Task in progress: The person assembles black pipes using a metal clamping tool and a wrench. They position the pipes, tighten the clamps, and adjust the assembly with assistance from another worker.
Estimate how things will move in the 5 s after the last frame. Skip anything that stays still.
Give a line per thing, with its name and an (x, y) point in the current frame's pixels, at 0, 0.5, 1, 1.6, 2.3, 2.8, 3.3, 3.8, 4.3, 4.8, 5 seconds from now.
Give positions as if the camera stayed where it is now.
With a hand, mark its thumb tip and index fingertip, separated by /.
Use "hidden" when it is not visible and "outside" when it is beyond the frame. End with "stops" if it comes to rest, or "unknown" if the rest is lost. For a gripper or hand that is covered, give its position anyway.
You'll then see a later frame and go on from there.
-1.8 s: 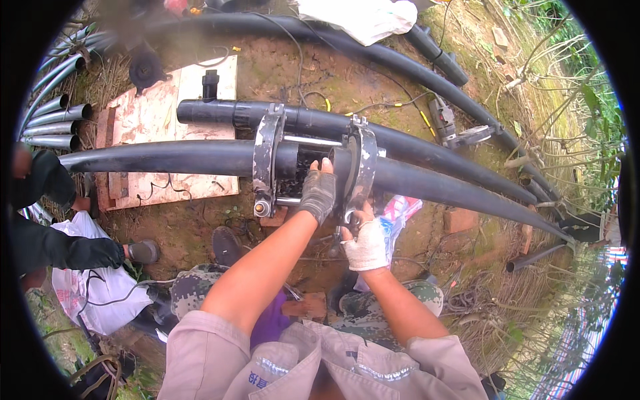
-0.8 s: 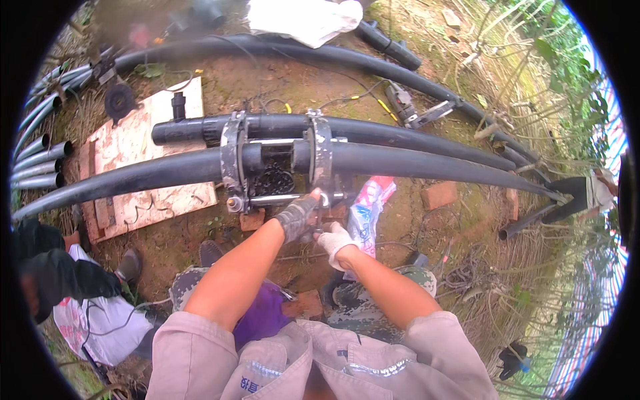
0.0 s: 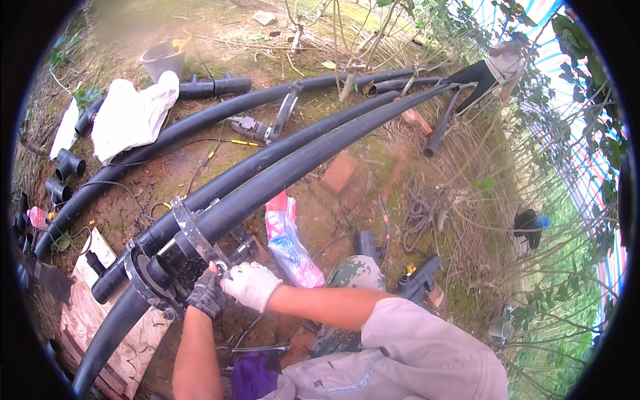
metal pipe clamping tool: (180, 260) (178, 259) (180, 260) (178, 264) (186, 262) (186, 263) (185, 262) (185, 262) (186, 264) (184, 274) (183, 277)
left hand: (210, 261)/(228, 266) (212, 260)/(226, 263) (213, 259)/(227, 262) (217, 260)/(227, 264) (226, 254)/(235, 257) (227, 253)/(237, 258) (226, 253)/(236, 261) (230, 251)/(236, 258) (226, 262)/(237, 264) (161, 270)/(173, 271) (140, 283)/(150, 283)
right hand: (233, 290)/(229, 283) (233, 289)/(230, 280) (235, 288)/(230, 280) (233, 286)/(228, 280) (245, 281)/(240, 267) (245, 280)/(237, 266) (253, 279)/(236, 276) (250, 273)/(232, 271) (230, 261)/(230, 247) (223, 264)/(228, 250) (227, 261)/(231, 247)

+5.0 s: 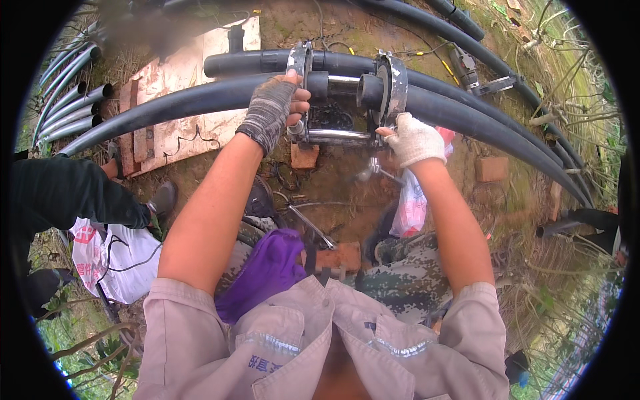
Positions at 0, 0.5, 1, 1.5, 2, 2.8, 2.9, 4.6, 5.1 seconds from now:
black plastic pipe: (482, 130) (482, 130) (482, 130) (482, 130) (482, 130) (485, 133) (485, 133) (485, 139) (491, 139)
left hand: (298, 71)/(302, 82) (307, 80)/(308, 85) (291, 79)/(292, 82) (283, 89)/(279, 90) (276, 99)/(275, 103) (294, 119)/(301, 121) (300, 125)/(305, 128) (285, 146)/(283, 144) (310, 77)/(299, 60)
right hand: (391, 133)/(403, 126) (397, 138)/(399, 124) (392, 134)/(408, 127) (387, 138)/(399, 130) (413, 127)/(420, 132) (404, 134)/(410, 137) (403, 137)/(408, 138) (404, 148)/(411, 147) (372, 199)/(384, 187)

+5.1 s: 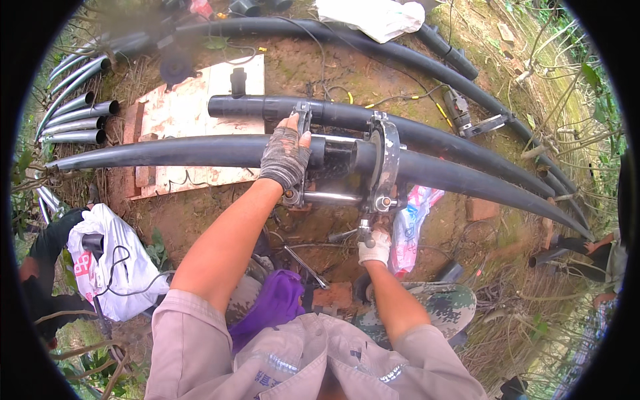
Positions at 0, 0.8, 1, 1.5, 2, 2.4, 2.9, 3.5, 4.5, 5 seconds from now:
black plastic pipe: (190, 151) (193, 149) (190, 151) (185, 149) (168, 157) (165, 166) (188, 152) (176, 157) (167, 158) (163, 160)
black plastic pipe: (480, 186) (472, 186) (467, 185) (468, 186) (467, 181) stops
silver socket wrench: (305, 266) (305, 266) (305, 266) (305, 266) (305, 266) (305, 266) (300, 259) (299, 266) (510, 213) (449, 195)
left hand: (310, 133)/(300, 115) (306, 135)/(299, 118) (304, 135)/(298, 118) (308, 136)/(304, 119) (283, 119)/(270, 101) (268, 133)/(272, 132) (280, 162)/(279, 148) (264, 136)/(264, 129) (257, 125)/(260, 121) (258, 144)/(260, 136)
right hand: (363, 244)/(376, 233) (336, 227)/(325, 229) (346, 230)/(345, 234) (376, 231)/(371, 239) (385, 233)/(375, 241) (326, 262)/(333, 261) (308, 277)/(316, 270) (311, 276)/(314, 270) (497, 208)/(489, 214) (438, 199)/(440, 202)

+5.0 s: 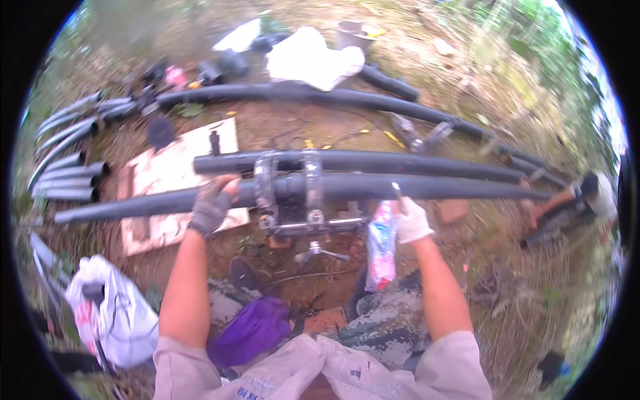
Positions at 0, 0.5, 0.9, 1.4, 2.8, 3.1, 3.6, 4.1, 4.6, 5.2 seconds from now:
black plastic pipe: (160, 203) (145, 215) (144, 213) (148, 209) (141, 212) stops
silver socket wrench: (399, 198) (403, 203) (399, 195) (378, 214) (389, 210) (386, 212) stops
left hand: (234, 185)/(236, 180) (268, 195)/(263, 190) (270, 191)/(268, 191) (263, 198)/(261, 196) (277, 201)/(274, 203) (275, 200)/(274, 199) (275, 200)/(272, 204) (277, 203)/(274, 201) (276, 200)/(273, 205) (261, 188)/(245, 174)
right hand: (392, 204)/(396, 208) (397, 209)/(395, 196) (396, 204)/(399, 209) (381, 224)/(390, 220) (394, 222)/(393, 215) (391, 221)/(388, 212) (393, 224)/(396, 219) stops

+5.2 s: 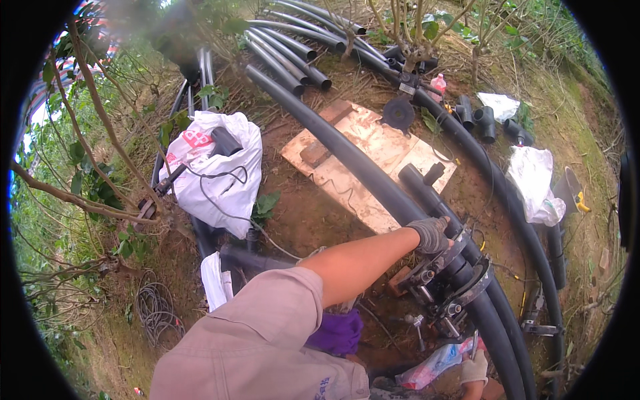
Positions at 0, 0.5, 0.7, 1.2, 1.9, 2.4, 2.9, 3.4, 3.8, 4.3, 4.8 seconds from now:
black plastic pipe: (349, 155) (348, 156) (360, 151) (341, 153) (346, 147) (353, 149) (362, 152) (373, 167) (370, 164) (370, 166) (346, 150)
left hand: (450, 248)/(445, 224) (409, 167)/(379, 161) (407, 171)/(379, 161) (411, 177)/(387, 164) (420, 179)/(396, 165) (422, 182)/(399, 167) (423, 181)/(404, 166) (416, 180)/(397, 165) (416, 180)/(400, 164) (415, 185)/(405, 171) (435, 196)/(417, 178)

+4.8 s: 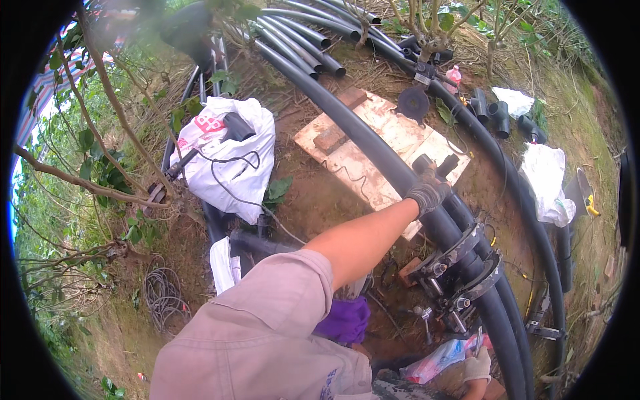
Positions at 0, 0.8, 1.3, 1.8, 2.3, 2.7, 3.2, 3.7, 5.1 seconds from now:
black plastic pipe: (362, 135) (371, 133) (366, 132) (363, 129) (362, 132) (371, 133) (394, 160) stops
left hand: (450, 186)/(432, 166) (450, 188)/(436, 167) (449, 189)/(434, 168) (449, 188)/(434, 168) (449, 189)/(435, 170) (453, 189)/(441, 171) (445, 184)/(431, 167) (444, 187)/(433, 170) (442, 199)/(438, 182)

